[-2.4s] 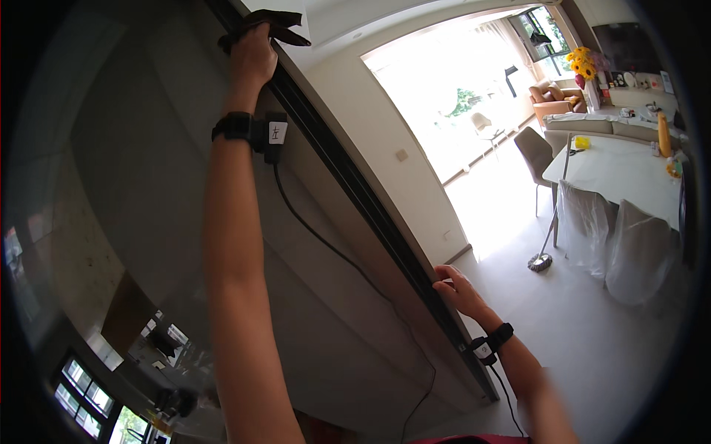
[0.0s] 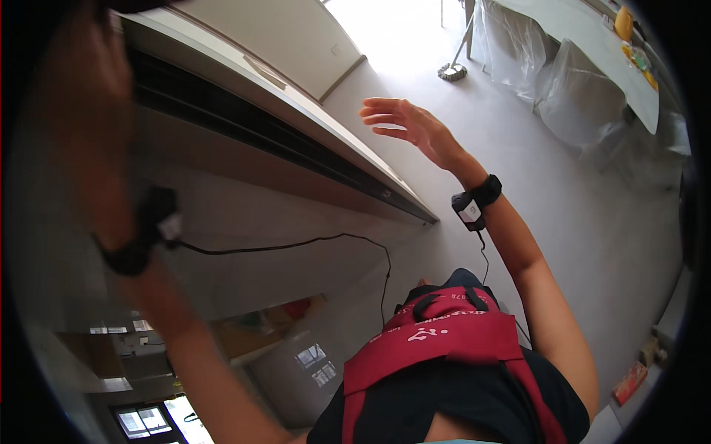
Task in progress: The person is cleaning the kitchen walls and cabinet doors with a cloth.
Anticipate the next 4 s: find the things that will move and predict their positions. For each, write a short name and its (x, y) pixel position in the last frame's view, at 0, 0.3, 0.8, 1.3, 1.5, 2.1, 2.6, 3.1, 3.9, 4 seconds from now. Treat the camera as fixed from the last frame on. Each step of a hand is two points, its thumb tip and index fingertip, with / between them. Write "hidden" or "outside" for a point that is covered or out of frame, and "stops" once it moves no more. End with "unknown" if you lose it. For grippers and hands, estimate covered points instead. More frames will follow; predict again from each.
dark brown cleaning cloth: hidden (345, 128) (400, 173) (432, 204) (440, 203) (415, 207) outside (369, 113) (413, 174) (411, 174)
right hand: (412, 99)/(377, 104) (461, 143)/(435, 143) (481, 168)/(468, 168) (489, 189)/(482, 186) (481, 194)/(476, 186) (430, 215)/(424, 199) (430, 183)/(416, 173) (440, 191)/(427, 189) (458, 205)/(447, 204) (457, 205)/(445, 204)

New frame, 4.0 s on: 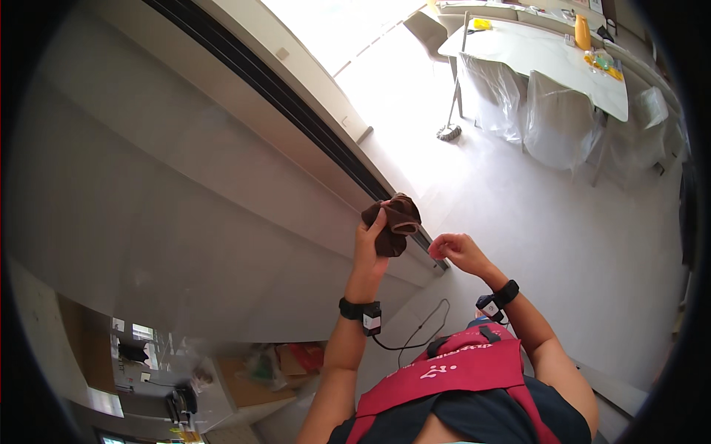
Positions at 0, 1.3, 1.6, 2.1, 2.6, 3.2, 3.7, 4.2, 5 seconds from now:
dark brown cleaning cloth: (392, 223) (222, 67) (249, 173) (99, 90) (182, 180) (267, 148) (330, 220) (88, 62) hidden
left hand: (382, 209)/(390, 201) (212, 68)/(213, 55) (246, 180)/(245, 162) (94, 108)/(90, 76) (180, 199)/(175, 177) (272, 164)/(264, 139) (335, 236)/(339, 218) (95, 78)/(88, 59) unknown
right hand: (443, 249)/(432, 250) (411, 240)/(405, 245) (403, 192)/(394, 180) (323, 182)/(329, 119) (314, 185)/(327, 116) (322, 170)/(339, 106) (319, 178)/(335, 117) (315, 186)/(328, 119) (314, 198)/(335, 136)

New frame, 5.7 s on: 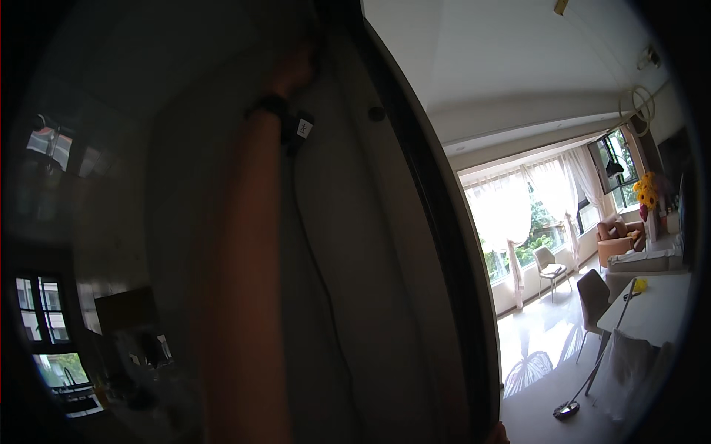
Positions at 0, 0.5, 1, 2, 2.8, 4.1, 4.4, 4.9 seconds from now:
dark brown cleaning cloth: (313, 47) (272, 54) (293, 145) outside outside outside outside outside
left hand: (311, 59)/(320, 38) (289, 64)/(285, 44) (300, 137)/(296, 103) outside outside outside outside outside

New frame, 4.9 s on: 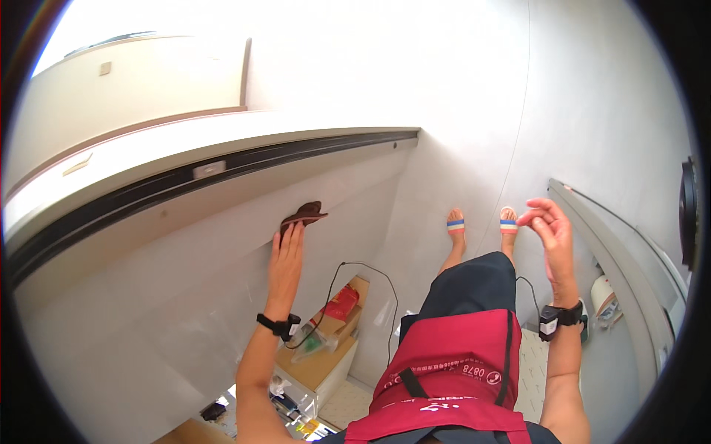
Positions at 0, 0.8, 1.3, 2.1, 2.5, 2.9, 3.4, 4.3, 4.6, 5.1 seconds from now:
dark brown cleaning cloth: (302, 218) (369, 245) (240, 166) (403, 139) (413, 137) (407, 138) (361, 126) (408, 127) (404, 152) (380, 166)
left hand: (295, 254)/(300, 228) (361, 246)/(362, 214) (255, 175)/(247, 148) (403, 154)/(405, 146) (413, 151)/(414, 147) (409, 151)/(411, 146) (365, 144)/(371, 126) (411, 132)/(412, 128) (407, 164)/(408, 157) (383, 184)/(382, 172)
right hand: (537, 218)/(530, 202) (391, 277)/(364, 238) (480, 242)/(452, 220) (532, 228)/(527, 217) (536, 228)/(534, 221) (538, 230)/(535, 222) (539, 231)/(534, 220) (542, 243)/(537, 233) (538, 238)/(535, 230) (533, 231)/(530, 225)

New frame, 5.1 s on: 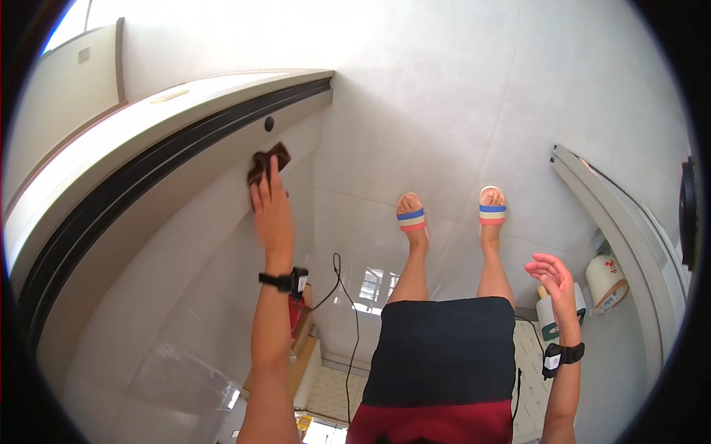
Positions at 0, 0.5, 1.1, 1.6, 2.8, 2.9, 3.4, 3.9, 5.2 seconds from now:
dark brown cleaning cloth: (268, 164) (316, 123) (135, 319) hidden hidden hidden outside outside hidden
left hand: (279, 194)/(272, 175) (317, 141)/(317, 124) (161, 343)/(140, 327) unknown
right hand: (542, 274)/(537, 256) (545, 269)/(541, 252) (554, 324)/(548, 299) outside outside unknown

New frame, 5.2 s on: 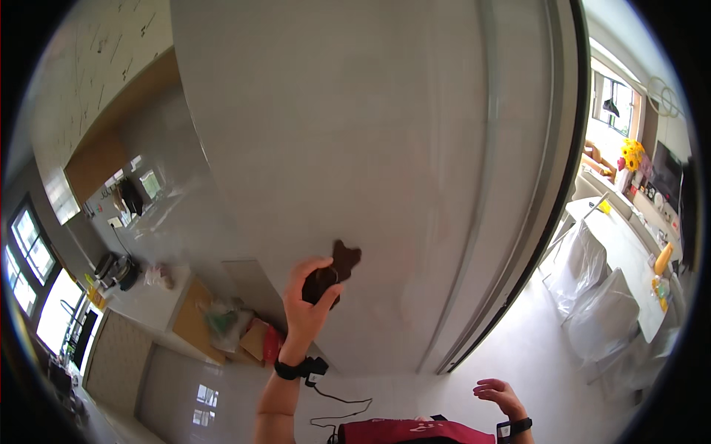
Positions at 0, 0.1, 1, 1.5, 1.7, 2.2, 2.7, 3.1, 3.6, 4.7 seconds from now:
dark brown cleaning cloth: (331, 274) (342, 251) outside (379, 15) outside outside outside outside outside outside
left hand: (344, 284)/(336, 268) (357, 268)/(350, 250) outside (389, 39)/(405, 17) outside (444, 2)/outside outside outside outside unknown
right hand: (484, 390)/(480, 383) (489, 380)/(485, 371) (519, 228)/(560, 206) (526, 233)/(566, 208) (525, 231)/(565, 208) (526, 233)/(565, 208) (519, 237)/(558, 212) (524, 239)/(563, 213) (521, 244)/(560, 217) (519, 240)/(560, 222)

